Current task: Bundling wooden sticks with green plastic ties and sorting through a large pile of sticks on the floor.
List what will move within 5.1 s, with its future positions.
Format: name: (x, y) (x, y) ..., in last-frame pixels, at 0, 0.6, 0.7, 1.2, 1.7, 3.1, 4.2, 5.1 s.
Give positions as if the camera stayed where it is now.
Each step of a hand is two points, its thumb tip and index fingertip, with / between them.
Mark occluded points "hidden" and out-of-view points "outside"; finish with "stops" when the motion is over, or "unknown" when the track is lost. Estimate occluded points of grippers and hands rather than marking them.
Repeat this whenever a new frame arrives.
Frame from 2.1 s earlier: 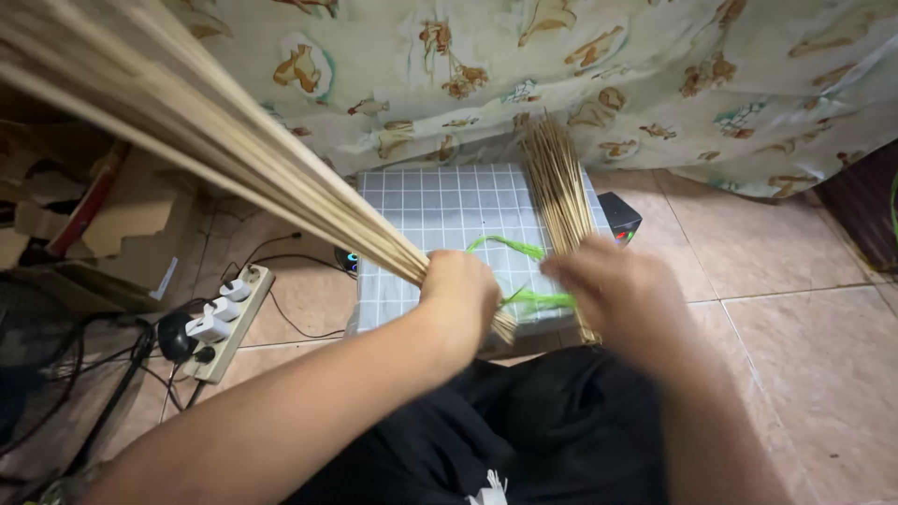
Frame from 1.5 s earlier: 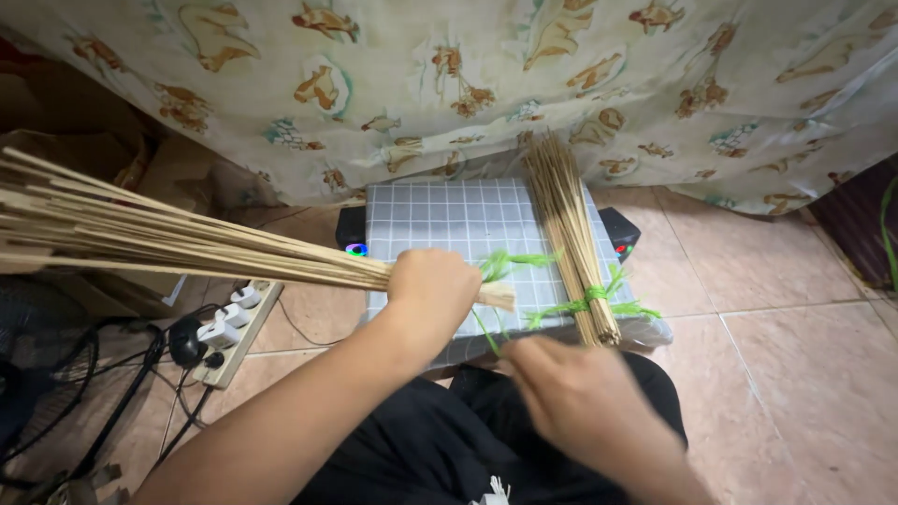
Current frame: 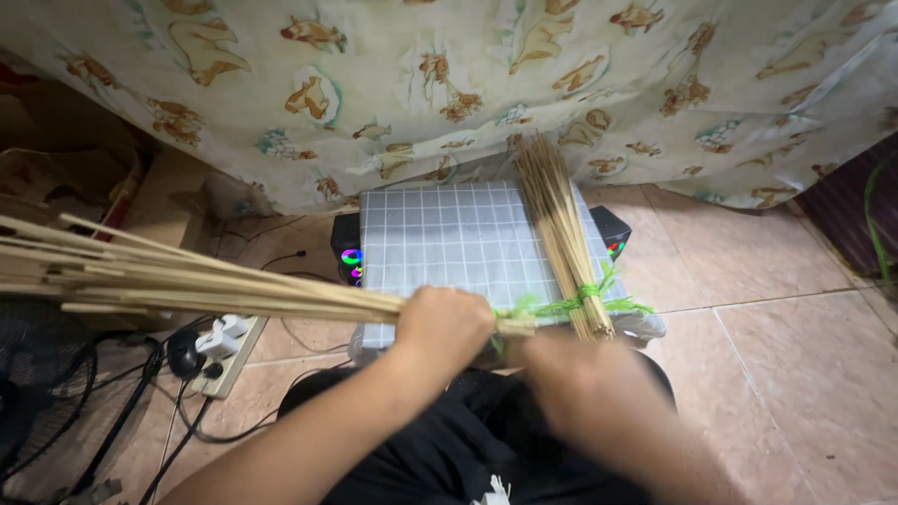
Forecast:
bundle of wooden sticks: (253, 292) (266, 307) (277, 317) (264, 313) (263, 326) (478, 390) (462, 386) (474, 378)
green plastic tie: (511, 316) (510, 317) (539, 325) (491, 315) (476, 279) (529, 265) (499, 284) (521, 278)
left hand: (472, 308)/(461, 314) (473, 308)/(464, 311) (488, 330)/(480, 331) (449, 306)/(443, 307) (448, 284)/(439, 290) (517, 275)/(516, 240) (501, 284)/(506, 274) (498, 270)/(508, 285)
right hand: (539, 371)/(523, 363) (552, 384)/(541, 380) (566, 300)/(557, 287) (529, 381)/(541, 378) (487, 373)/(491, 373) (533, 274)/(538, 294) (486, 288)/(479, 282) (500, 280)/(496, 277)

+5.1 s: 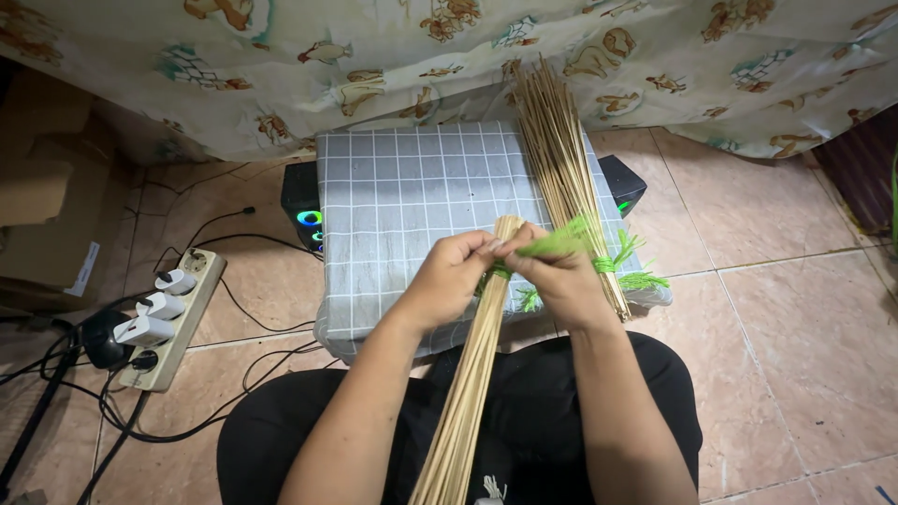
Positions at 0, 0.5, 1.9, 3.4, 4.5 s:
bundle of wooden sticks: (470, 379) (470, 383) (467, 376) (524, 392) (587, 188)
green plastic tie: (526, 255) (536, 236) (505, 251) (605, 259) (620, 256)
left hand: (497, 244)/(509, 263) (516, 259)/(522, 251) (495, 247)/(502, 254) (473, 267)/(468, 241) (413, 240)/(412, 229)
right hand: (500, 257)/(495, 255) (521, 229)/(517, 219) (500, 267)/(519, 286) (599, 277)/(590, 271) (618, 265)/(618, 269)

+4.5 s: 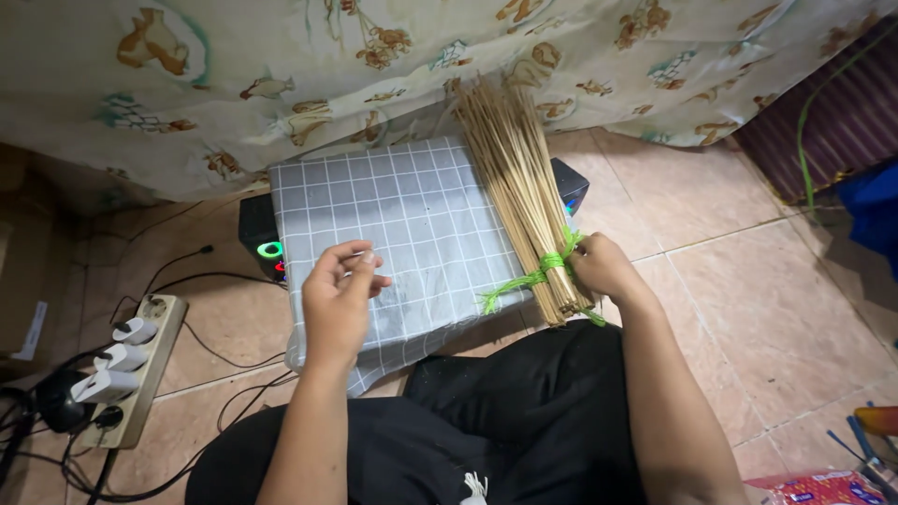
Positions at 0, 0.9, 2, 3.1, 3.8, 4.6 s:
bundle of wooden sticks: (522, 203) (522, 203) (522, 203) (517, 205) (363, 234) (258, 205)
green plastic tie: (575, 250) (576, 268) stops
green plastic tie: (551, 261) (551, 261) (551, 261) hidden (469, 337) (409, 322)
left hand: (369, 258)/(368, 247) (370, 309)/(439, 247) unknown
right hand: (575, 258)/(577, 262) (451, 303)/(426, 246) (501, 295)/(505, 260) (529, 251)/(546, 214) (476, 288)/(450, 276) (429, 332)/(424, 305)

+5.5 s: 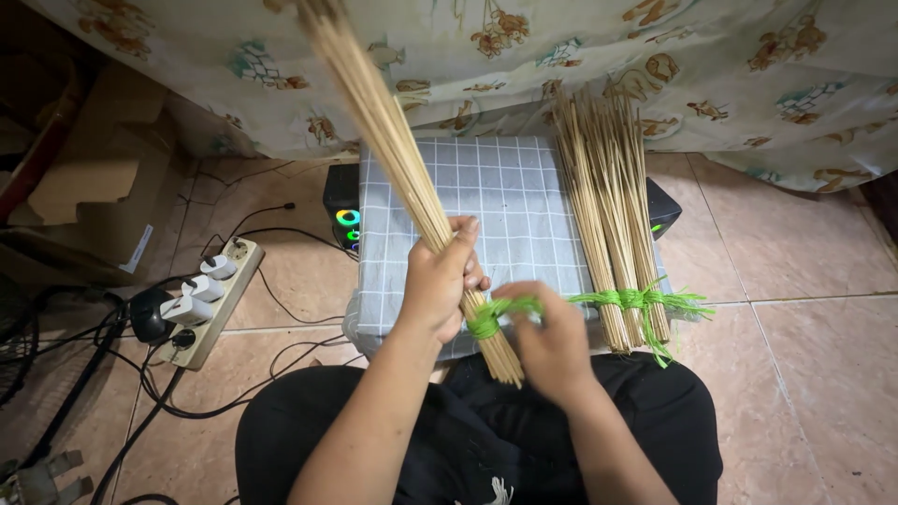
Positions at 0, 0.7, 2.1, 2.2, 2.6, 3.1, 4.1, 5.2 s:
bundle of wooden sticks: (633, 222) (633, 222) (633, 222) (633, 222) (633, 222) (633, 222) (633, 222) (695, 238)
bundle of wooden sticks: (418, 196) (376, 187) (229, 233) (234, 236) (422, 203) (459, 242) (454, 231) (436, 215)
green plastic tie: (651, 299) (651, 299) (651, 299) (651, 299) (651, 299) (651, 299) (651, 299) (724, 393)
green plastic tie: (487, 320) (483, 325) (538, 273) (559, 247) stops
left hand: (471, 220)/(470, 224) (448, 238)/(453, 207) (351, 214)/(332, 196) (338, 214)/(320, 196) (479, 254)/(477, 235) (461, 255)/(431, 217) (433, 259)/(420, 242) (500, 275)/(492, 249)
right hand: (506, 310)/(501, 298) (528, 281)/(478, 283) (522, 276)/(519, 255) (534, 250)/(546, 226) (463, 340)/(482, 287) (477, 308)/(470, 301) (480, 304)/(477, 275) (701, 373)/(747, 294)

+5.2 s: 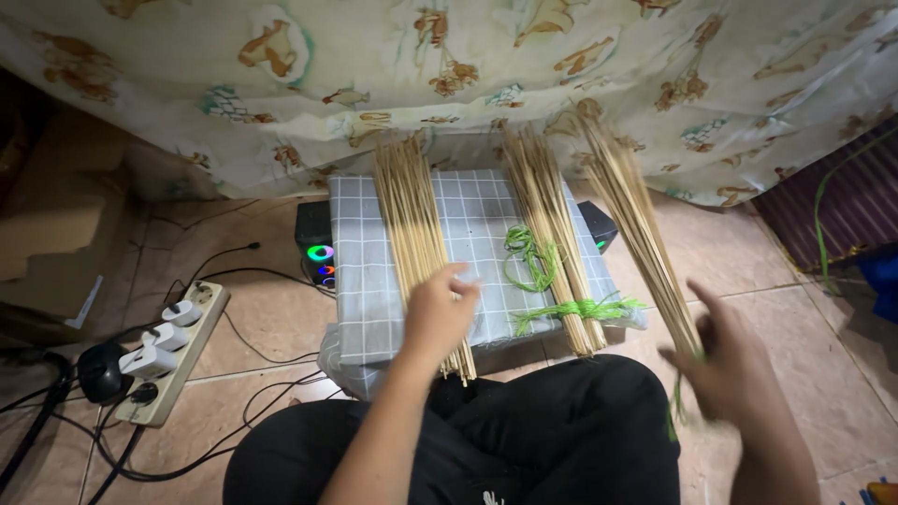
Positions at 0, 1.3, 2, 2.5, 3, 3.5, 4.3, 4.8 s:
bundle of wooden sticks: (643, 238) (359, 190) (397, 206) (414, 222) (305, 209) (358, 199) (222, 239) (379, 228)
green plastic tie: (682, 372) (447, 321) (453, 332) (464, 342) (423, 305) (461, 301) (565, 186) (514, 247)
left hand: (479, 286)/(468, 263) (426, 241)/(422, 220) (445, 257)/(448, 229) (456, 259)/(462, 230) (383, 227)/(388, 210) (414, 229)/(432, 228) (301, 228)/(324, 231) (424, 260)/(428, 268)
right hand: (661, 357)/(689, 284) (477, 347)/(476, 345) (489, 348)/(482, 328) (505, 312)/(501, 310) (534, 292)/(534, 274) (453, 333)/(461, 287) (563, 215)/(569, 198) (443, 359)/(451, 295)

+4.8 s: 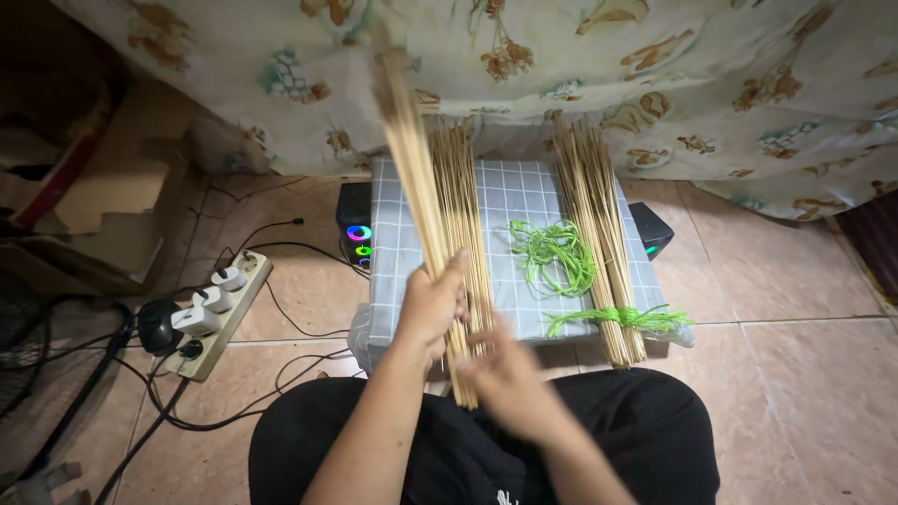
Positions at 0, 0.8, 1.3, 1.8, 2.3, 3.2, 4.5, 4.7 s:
bundle of wooden sticks: (425, 217) (479, 235) (443, 234) stops
bundle of wooden sticks: (608, 245) (608, 245) (608, 245) (625, 227) (504, 261) (370, 190) (430, 213) (426, 213)
green plastic tie: (636, 318) (636, 318) (636, 318) (648, 307) (587, 416) (487, 317) (483, 340) (480, 341)
left hand: (461, 254)/(464, 263) (441, 268)/(400, 247) (438, 267)/(407, 244) (438, 267)/(407, 234) (542, 341)/(554, 283) (453, 242)/(452, 229) (476, 247)/(474, 237) (475, 249)/(475, 239)
right hand: (470, 357)/(485, 293) (487, 316)/(502, 288) (535, 309)/(533, 286) (622, 288)/(637, 272) (575, 381)/(570, 321) (507, 337)/(507, 330) (501, 353)/(501, 339) (499, 359)/(491, 345)

